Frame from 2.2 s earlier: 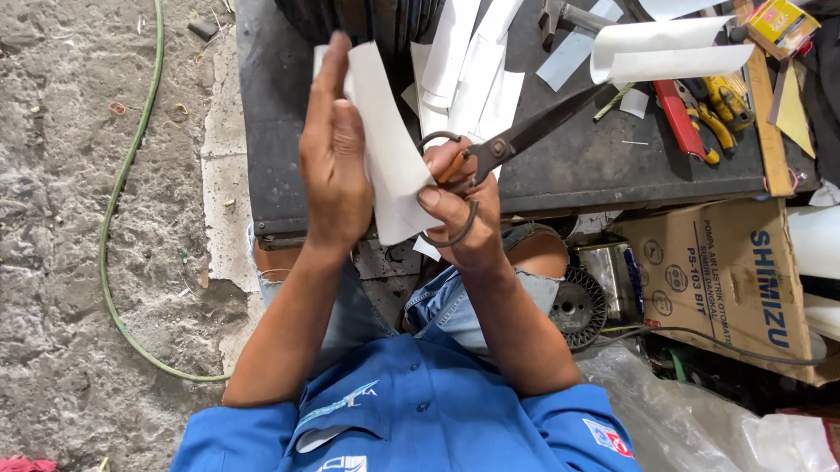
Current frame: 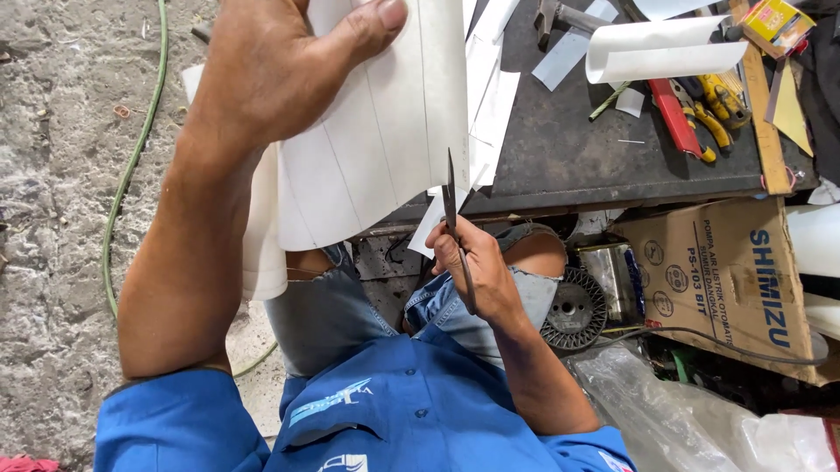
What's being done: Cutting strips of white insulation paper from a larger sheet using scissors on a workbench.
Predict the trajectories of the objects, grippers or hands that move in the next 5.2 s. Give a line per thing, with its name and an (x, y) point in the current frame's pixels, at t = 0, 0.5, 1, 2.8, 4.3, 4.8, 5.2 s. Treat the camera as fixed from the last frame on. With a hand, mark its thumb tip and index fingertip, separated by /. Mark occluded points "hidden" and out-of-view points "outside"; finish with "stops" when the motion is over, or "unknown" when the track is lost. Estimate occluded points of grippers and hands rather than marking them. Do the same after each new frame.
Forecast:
large black metal scissors: (450, 216) (446, 214) (442, 199) (444, 232) stops
right hand: (438, 234)/(429, 246) (424, 232)/(441, 249) (423, 223)/(455, 234) (423, 253)/(439, 270) (417, 267)/(427, 281) (417, 265)/(430, 282) (417, 258)/(436, 277)

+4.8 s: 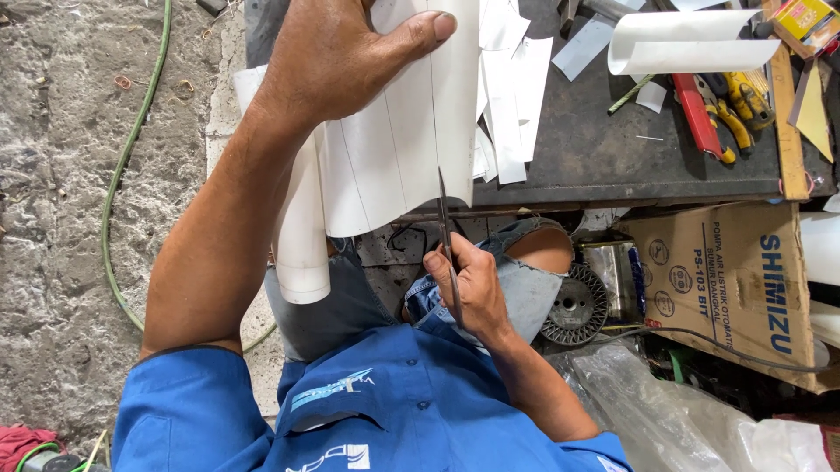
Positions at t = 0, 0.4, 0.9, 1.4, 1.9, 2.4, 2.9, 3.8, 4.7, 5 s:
large black metal scissors: (445, 226) (449, 223) (452, 220) (456, 217) (457, 225) (446, 230) (460, 220) (463, 216) (469, 212) (462, 208)
curled white lined insulation paper sheet: hidden hidden (384, 153) (385, 160) (382, 164) (362, 169) (374, 176) (384, 183) (385, 187) (375, 181)
right hand: (426, 256)/(437, 273) (426, 249)/(443, 268) (429, 243)/(454, 270) (429, 236)/(462, 265) (436, 252)/(440, 269) (445, 259)/(430, 278) (437, 243)/(448, 265) (438, 232)/(456, 255) (441, 231)/(469, 253) (445, 235)/(445, 251)

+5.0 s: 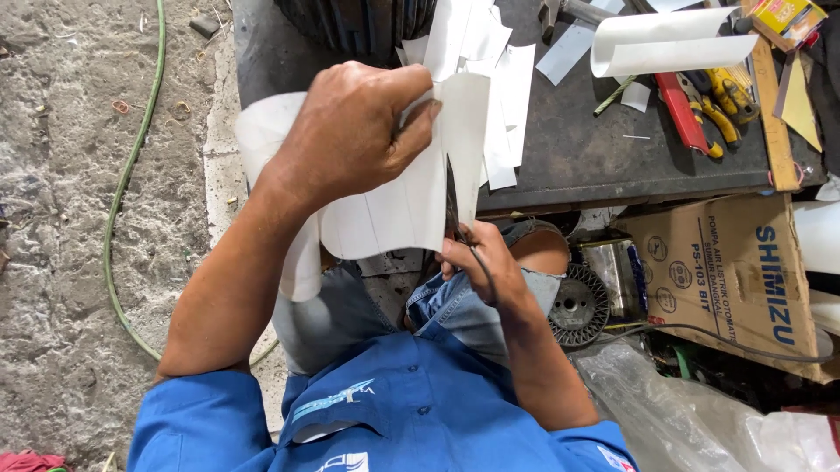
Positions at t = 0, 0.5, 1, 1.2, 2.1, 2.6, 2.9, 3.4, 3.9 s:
large black metal scissors: (454, 216) (464, 220) (468, 207) (465, 204) (466, 198) (469, 193) (471, 189) (479, 179) (483, 168)
curled white lined insulation paper sheet: (365, 194) (354, 202) (376, 199) (376, 201) (380, 210) (386, 214) (387, 215) (394, 209) (380, 201)
left hand: (430, 107)/(394, 123) (439, 128)/(408, 144) (441, 113)/(398, 129) (442, 117)/(402, 131) (453, 135)/(420, 144) (451, 132)/(441, 152) (456, 134)/(444, 155) (463, 129)/(455, 148) (447, 116)/(416, 126)
right hand: (438, 243)/(439, 259) (468, 251)/(435, 254) (454, 232)/(463, 247) (453, 227)/(455, 242) (449, 218)/(445, 217) (442, 210)/(455, 234) (447, 204)/(453, 228) (458, 193)/(465, 222) (456, 208)/(456, 222)

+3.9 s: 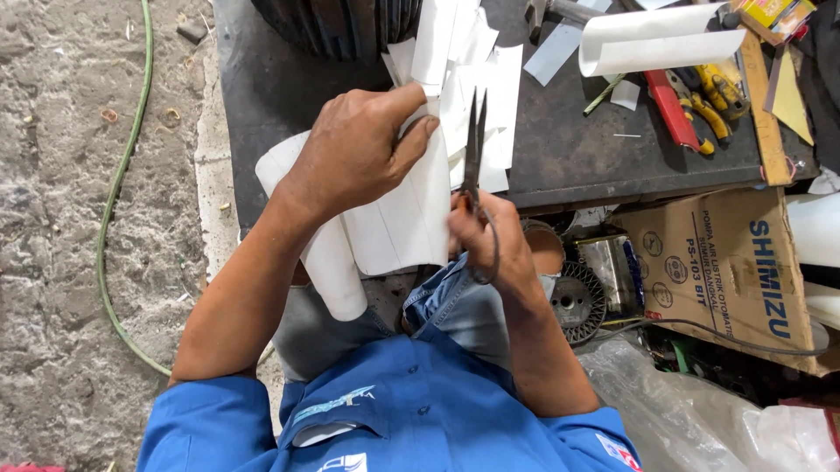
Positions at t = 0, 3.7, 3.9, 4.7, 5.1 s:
large black metal scissors: (471, 173) (421, 244) (423, 242) (433, 237) (438, 236)
curled white lined insulation paper sheet: (367, 210) hidden (334, 178) (345, 185) (352, 196)
right hand: (444, 215)/(446, 228) (402, 273)/(428, 289) (404, 269)/(435, 288) (409, 258)/(446, 281) (411, 255)/(442, 280)

